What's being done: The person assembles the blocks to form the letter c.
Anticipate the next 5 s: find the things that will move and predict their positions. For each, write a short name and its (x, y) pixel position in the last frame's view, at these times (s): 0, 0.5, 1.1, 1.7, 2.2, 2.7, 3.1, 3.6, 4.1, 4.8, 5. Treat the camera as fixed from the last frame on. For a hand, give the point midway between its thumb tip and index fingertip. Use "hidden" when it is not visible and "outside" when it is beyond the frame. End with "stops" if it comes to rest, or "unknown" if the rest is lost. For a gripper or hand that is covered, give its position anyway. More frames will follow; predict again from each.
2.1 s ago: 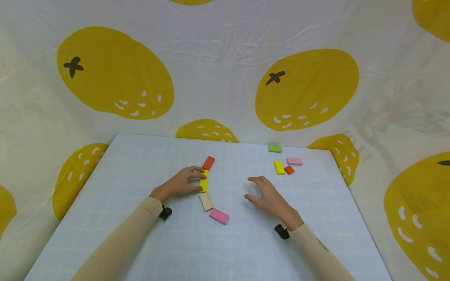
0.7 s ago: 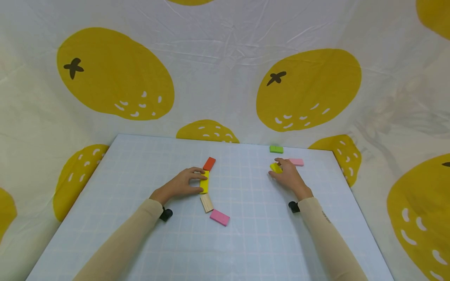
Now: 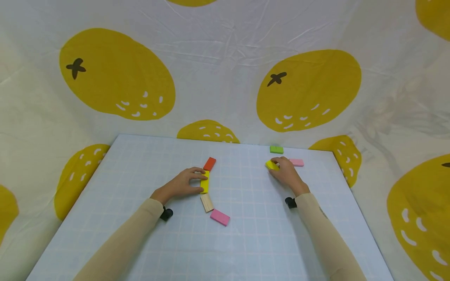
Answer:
yellow rectangular block: (272, 165) (268, 162) (258, 160) (248, 157) (242, 155) (236, 157) (231, 158) (226, 157) stops
right hand: (270, 166) (267, 162) (254, 161) (244, 158) (239, 156) (233, 158) (229, 159) (223, 157) stops

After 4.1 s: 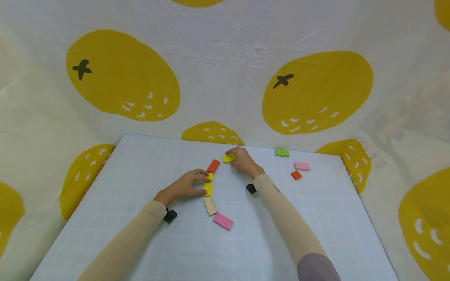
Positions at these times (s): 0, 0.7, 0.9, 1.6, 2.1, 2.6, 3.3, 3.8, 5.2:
right hand: (228, 159) (230, 158) (228, 156) (225, 156) (224, 155) (231, 152) (278, 149) (299, 157) (299, 166)

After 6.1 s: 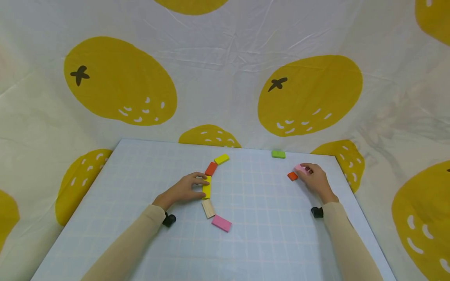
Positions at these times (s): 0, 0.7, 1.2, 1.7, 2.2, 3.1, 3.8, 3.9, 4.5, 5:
light pink rectangular block: (302, 169) (300, 179) (295, 190) (284, 198) (272, 207) (257, 215) (254, 218) (254, 219) (247, 223) (244, 225)
right hand: (300, 169) (298, 178) (293, 189) (281, 198) (268, 208) (252, 218) (248, 220) (248, 221) (242, 227) (238, 229)

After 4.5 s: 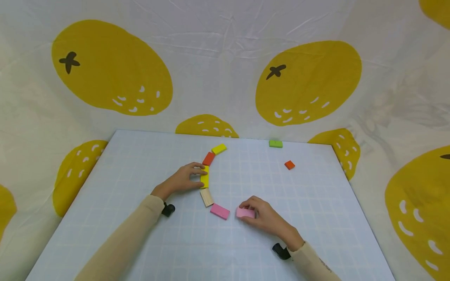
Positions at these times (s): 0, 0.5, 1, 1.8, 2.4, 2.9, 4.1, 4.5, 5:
right hand: (240, 216) (236, 218) (235, 220) (234, 220) (234, 217) (244, 196) (264, 149) (269, 144) (272, 144)

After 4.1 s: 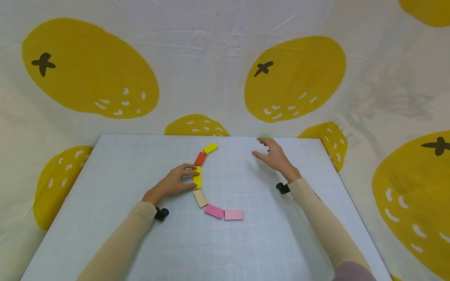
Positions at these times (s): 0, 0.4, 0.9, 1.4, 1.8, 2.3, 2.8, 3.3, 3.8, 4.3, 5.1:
green rectangular block: (266, 139) (266, 139) (267, 140) (266, 140) (265, 142) (263, 143) (263, 144) (263, 144) (258, 143) (246, 143) (233, 145)
right hand: (255, 146) (260, 141) (263, 141) (264, 140) (263, 141) (261, 144) (262, 144) (261, 144) (257, 144) (244, 144) (231, 146)

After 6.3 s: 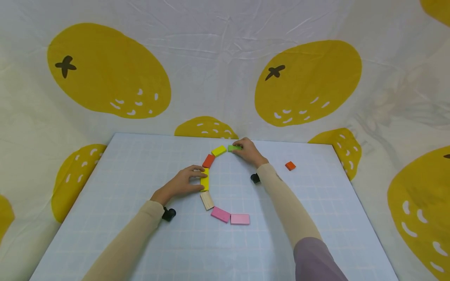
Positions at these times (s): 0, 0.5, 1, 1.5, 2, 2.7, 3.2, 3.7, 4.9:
small orange square block: (290, 165) (290, 165) (290, 165) (290, 165) (290, 165) (290, 165) (290, 167) (289, 167) (287, 174)
right hand: (232, 148) (231, 148) (230, 148) (233, 146) (263, 150) (287, 165) (290, 168) (290, 168) (287, 177)

